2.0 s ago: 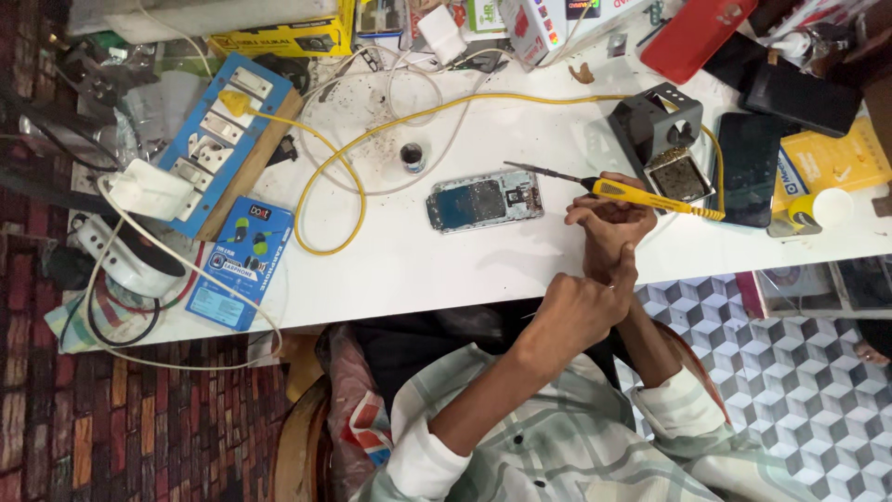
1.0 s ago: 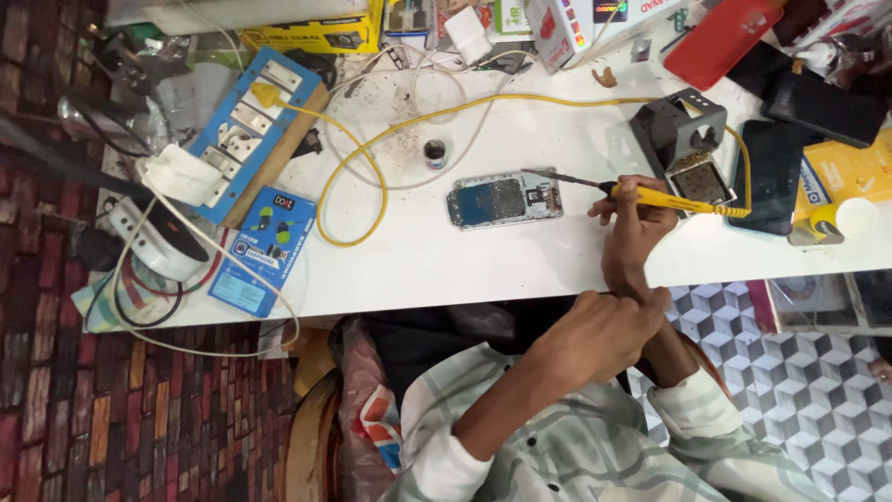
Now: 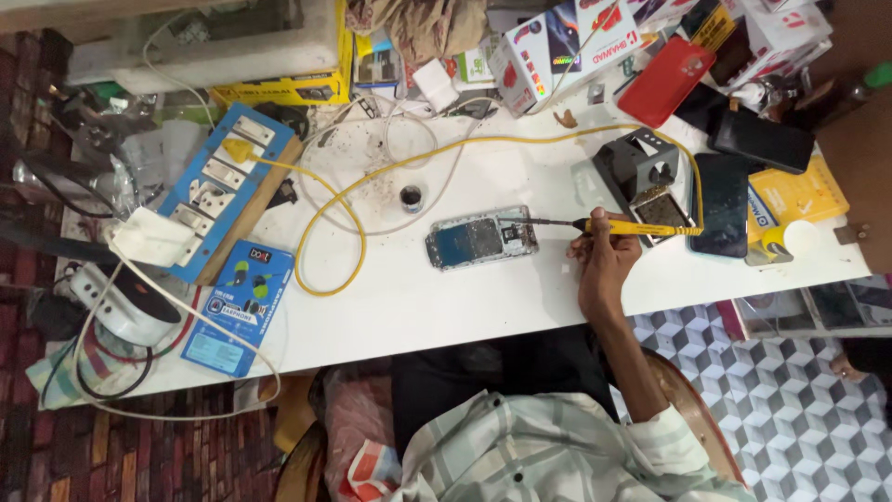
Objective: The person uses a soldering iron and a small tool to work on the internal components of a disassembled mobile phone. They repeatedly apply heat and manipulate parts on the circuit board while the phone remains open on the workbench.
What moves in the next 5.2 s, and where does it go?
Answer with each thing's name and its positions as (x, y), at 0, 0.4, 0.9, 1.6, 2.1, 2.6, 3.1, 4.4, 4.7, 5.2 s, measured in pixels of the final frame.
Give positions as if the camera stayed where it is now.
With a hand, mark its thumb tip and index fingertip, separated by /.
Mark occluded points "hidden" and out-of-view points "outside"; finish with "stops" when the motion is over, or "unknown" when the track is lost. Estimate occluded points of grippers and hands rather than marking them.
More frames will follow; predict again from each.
thin metal tweezers: hidden hidden hidden hidden (439, 237) (452, 237) (456, 227) (443, 229) stops
left hand: (482, 412)/(491, 417) (470, 434)/(484, 435) (482, 431)/(500, 429) (466, 372)/(493, 365) (418, 231)/(432, 232) (420, 216)/(435, 221) (435, 205)/(449, 210) (438, 216)/(451, 221) (441, 218)/(453, 220) (451, 223)/(455, 228)

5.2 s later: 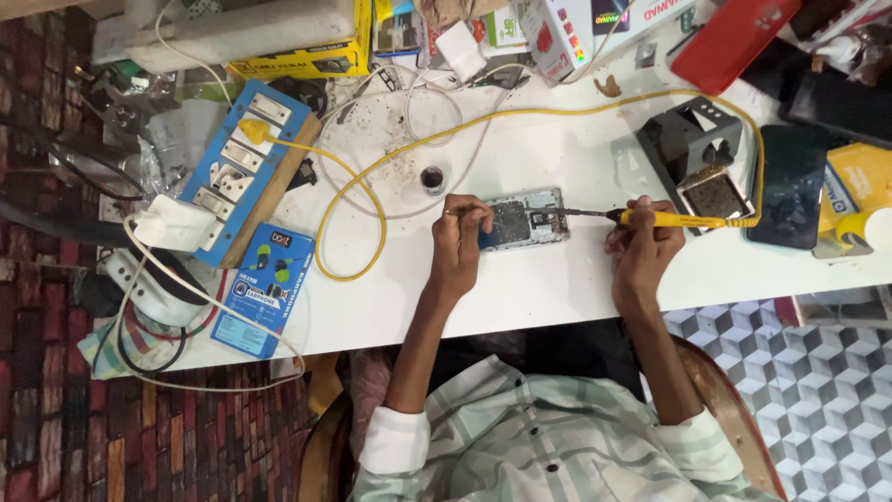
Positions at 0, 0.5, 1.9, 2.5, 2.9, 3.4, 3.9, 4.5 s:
yellow soldering iron: (643, 218) (637, 216) (626, 213) (624, 212) (625, 212) (624, 212) (623, 209) (631, 209)
right hand: (647, 198)/(634, 212) (632, 196)/(623, 212) (622, 193)/(608, 207) stops

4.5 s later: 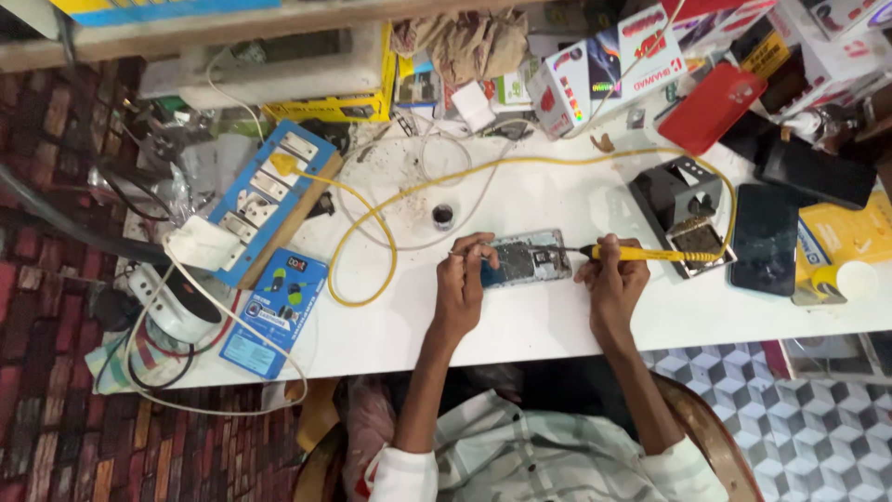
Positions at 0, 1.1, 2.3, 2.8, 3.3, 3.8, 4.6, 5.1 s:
left hand: (474, 246)/(490, 239) (476, 248)/(489, 240) (476, 247)/(489, 238) (447, 243)/(460, 227) (456, 244)/(471, 243) (460, 248)/(476, 253) (468, 251)/(480, 262) (471, 251)/(484, 262)

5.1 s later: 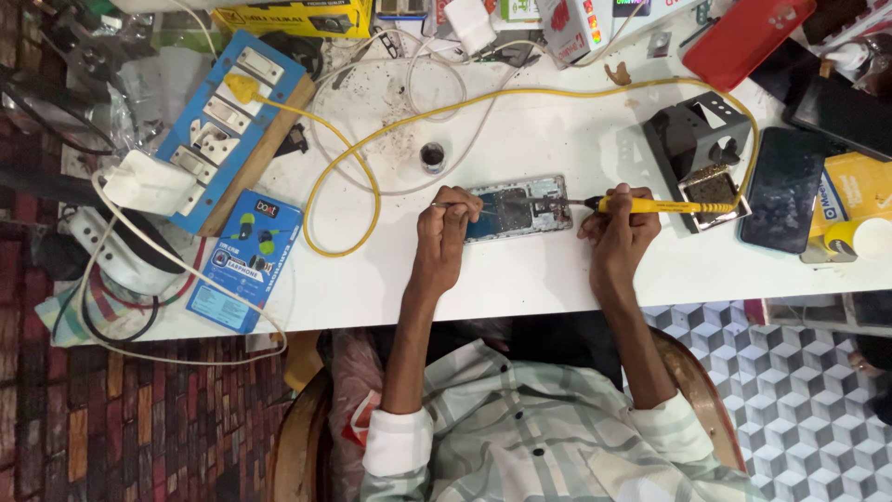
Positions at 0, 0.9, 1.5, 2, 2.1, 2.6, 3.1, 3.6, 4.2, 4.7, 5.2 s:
yellow soldering iron: (629, 205) (631, 206) (638, 208) (636, 211) (636, 209) (630, 208) (641, 208) (646, 209) (643, 216) (647, 210) (643, 217)
left hand: (461, 201)/(475, 214) (461, 203)/(475, 214) (460, 204)/(474, 217) (459, 204)/(473, 217) (458, 204)/(472, 218) (461, 205)/(474, 217) (457, 204)/(474, 212) (450, 202)/(464, 212) (445, 206)/(460, 215) (444, 201)/(456, 211) (454, 195)/(464, 194)
right hand: (626, 185)/(614, 202) (628, 185)/(616, 204) (630, 191)/(628, 207) (629, 192)/(628, 208) (630, 191)/(628, 207) (622, 193)/(618, 207) (644, 192)/(633, 204) (659, 196)/(633, 206) (647, 196)/(638, 209) (660, 199)/(639, 202) (636, 201)/(624, 211)

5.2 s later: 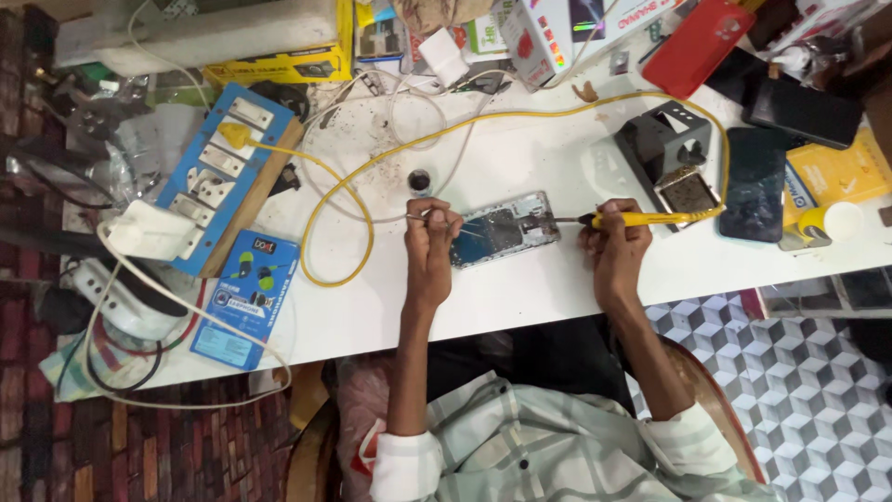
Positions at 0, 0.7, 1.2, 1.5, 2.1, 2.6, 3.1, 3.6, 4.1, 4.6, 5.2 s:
yellow soldering iron: (620, 219) (610, 220) (614, 220) (618, 222) (619, 222) (623, 226) (623, 228) (617, 233) (613, 238) stops
left hand: (439, 214)/(448, 213) (427, 201)/(434, 192) (444, 218)/(450, 213) (444, 217)/(447, 211) (445, 222)/(449, 217) (445, 221)/(451, 220) (446, 220)/(454, 222) stops
right hand: (611, 205)/(602, 216) (599, 207)/(592, 213) (603, 206)/(596, 214) (612, 209)/(608, 213) (612, 208)/(606, 215) (619, 210)/(618, 213) (621, 214)/(620, 217) (615, 217)/(615, 225) (606, 221)/(610, 228) (605, 223)/(608, 234) (612, 226)/(618, 232)

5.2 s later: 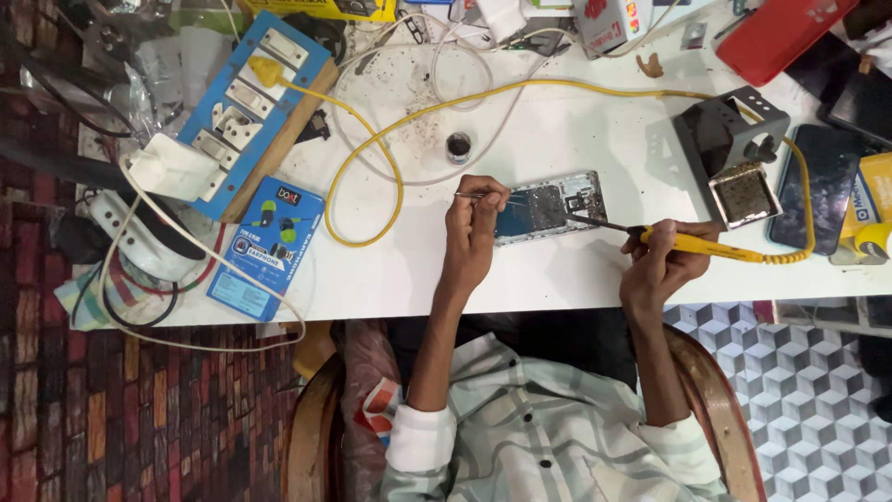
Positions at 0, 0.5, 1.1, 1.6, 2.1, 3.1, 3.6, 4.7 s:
yellow soldering iron: (666, 240) (658, 253) (646, 266) (652, 261) (658, 255) (670, 244) (683, 236) (677, 235)
left hand: (494, 193)/(502, 197) (495, 191)/(504, 196) (491, 187)/(501, 191) (490, 189)/(498, 192) (491, 189)/(500, 194) (490, 190)/(500, 194) (475, 179)/(496, 181) (511, 190)/(517, 196)
right hand: (669, 220)/(673, 228) (656, 236)/(668, 243) (638, 249)/(654, 253) (646, 242)/(659, 249) (656, 238)/(662, 243) (676, 224)/(673, 237) (705, 217)/(688, 230) (677, 216)/(661, 231)

